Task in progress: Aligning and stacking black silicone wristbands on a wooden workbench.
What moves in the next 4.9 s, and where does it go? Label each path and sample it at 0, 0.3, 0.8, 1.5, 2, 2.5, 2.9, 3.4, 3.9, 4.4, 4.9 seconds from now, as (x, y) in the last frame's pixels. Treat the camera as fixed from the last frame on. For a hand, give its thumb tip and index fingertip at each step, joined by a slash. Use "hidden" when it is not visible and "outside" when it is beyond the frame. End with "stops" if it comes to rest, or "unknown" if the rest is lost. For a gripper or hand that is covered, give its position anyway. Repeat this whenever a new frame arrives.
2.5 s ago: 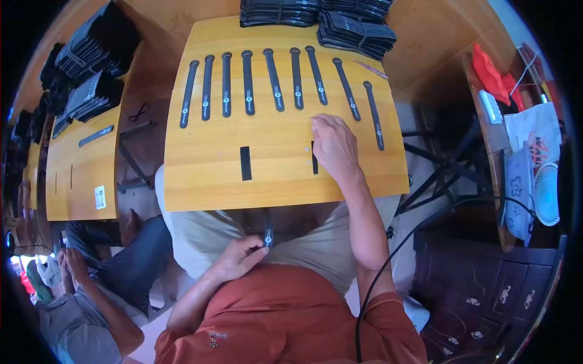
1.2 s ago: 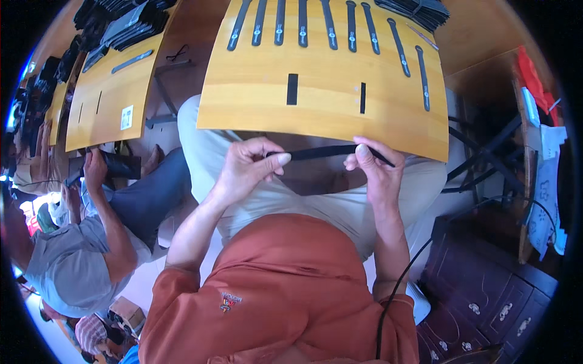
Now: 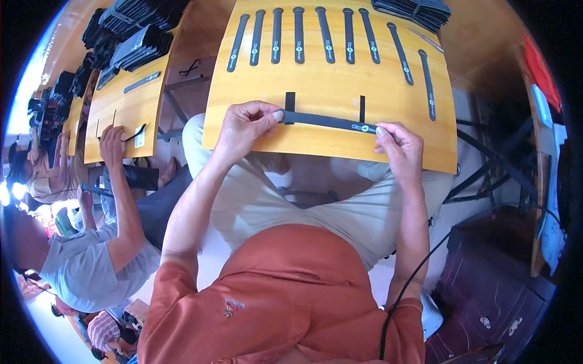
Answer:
black strap with white logo: (326, 121) (326, 104) stops
left hand: (279, 114)/(280, 114) (280, 98)/(283, 99) (282, 100)/(280, 100) (280, 104)/(279, 102) (281, 103)/(278, 102) (281, 105)/(278, 103) (281, 105)/(278, 104) (282, 105)/(279, 102) (281, 106)/(277, 102) (281, 104)/(280, 100) (282, 101)/(286, 96)
right hand: (378, 129)/(374, 126) (377, 114)/(374, 110) (381, 108)/(382, 103) stops

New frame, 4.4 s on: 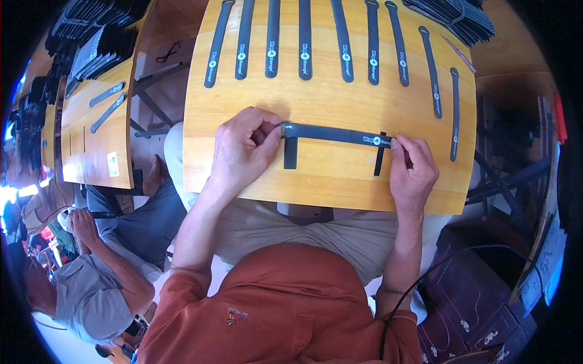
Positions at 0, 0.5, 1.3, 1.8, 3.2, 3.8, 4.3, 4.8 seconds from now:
black strap with white logo: (456, 114) (456, 114) (456, 114) (456, 114) (457, 118) (444, 177) (414, 212) (361, 231)
left hand: (279, 132)/(277, 125) (280, 128)/(285, 121) (282, 123)/(284, 114) (292, 125)/(282, 114) (271, 130)/(271, 122) (273, 155)/(273, 150) (371, 245)/(375, 226) (356, 223)/(363, 216)
right hand: (397, 143)/(399, 137) (398, 139)/(399, 134) (301, 159)/(306, 128) (351, 158)/(365, 129) (446, 145)/(454, 141) (416, 205)/(435, 199) (404, 243)/(408, 240) (378, 254)/(382, 253)

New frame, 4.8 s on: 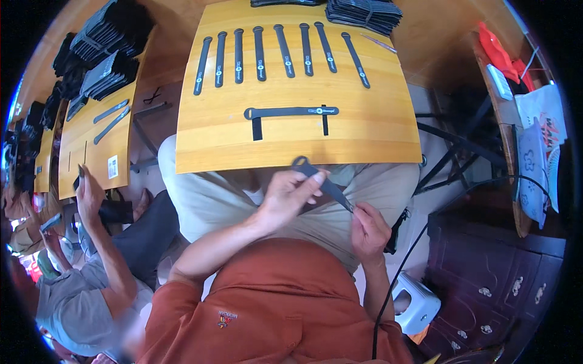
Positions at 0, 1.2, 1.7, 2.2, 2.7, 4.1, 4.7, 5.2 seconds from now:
black strap with white logo: (328, 187) (288, 113) stops
left hand: (320, 177)/(327, 177) (245, 121)/(248, 121) (245, 122)/(246, 123) (244, 124)/(246, 125) (245, 125)/(246, 126) stops
right hand: (355, 214)/(356, 209) (341, 120)/(338, 113) stops

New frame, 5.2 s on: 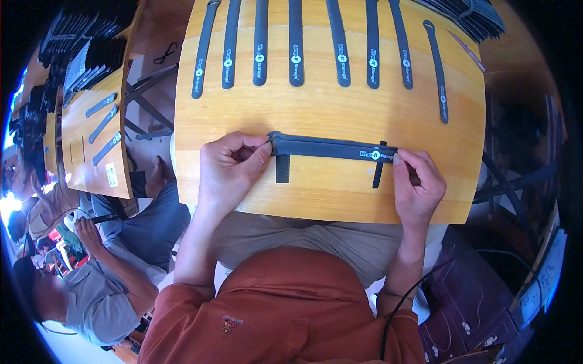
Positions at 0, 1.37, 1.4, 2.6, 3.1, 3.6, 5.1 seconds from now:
left hand: (267, 147)/(266, 146) (270, 145)/(269, 142) (270, 145)/(269, 142) (267, 141)/(268, 141) (269, 140)/(269, 137) (272, 137)/(271, 134) (272, 173)/(270, 137)
right hand: (398, 157)/(400, 152) (399, 157)/(401, 150) (399, 156)/(400, 150) (396, 156)/(397, 151) (400, 156)/(399, 151) (305, 170)/(305, 147) (383, 166)/(393, 144)

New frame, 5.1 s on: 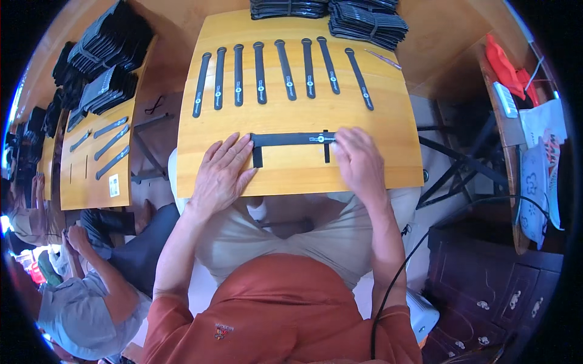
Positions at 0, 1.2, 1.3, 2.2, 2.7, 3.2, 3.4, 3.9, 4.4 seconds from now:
black strap with white logo: (360, 78) (380, 169) (374, 179) (305, 181) (294, 153) (292, 146) stops
left hand: (251, 171)/(249, 143) (331, 232)/(332, 213) (355, 231)/(354, 216) (264, 176)/(268, 178) (247, 158)/(250, 157) (247, 149)/(248, 148) stops
right hand: (333, 152)/(338, 136) (377, 211)/(378, 202) (372, 220)/(373, 213) (353, 191)/(354, 179) (347, 153)/(345, 145) (345, 143)/(344, 137) stops

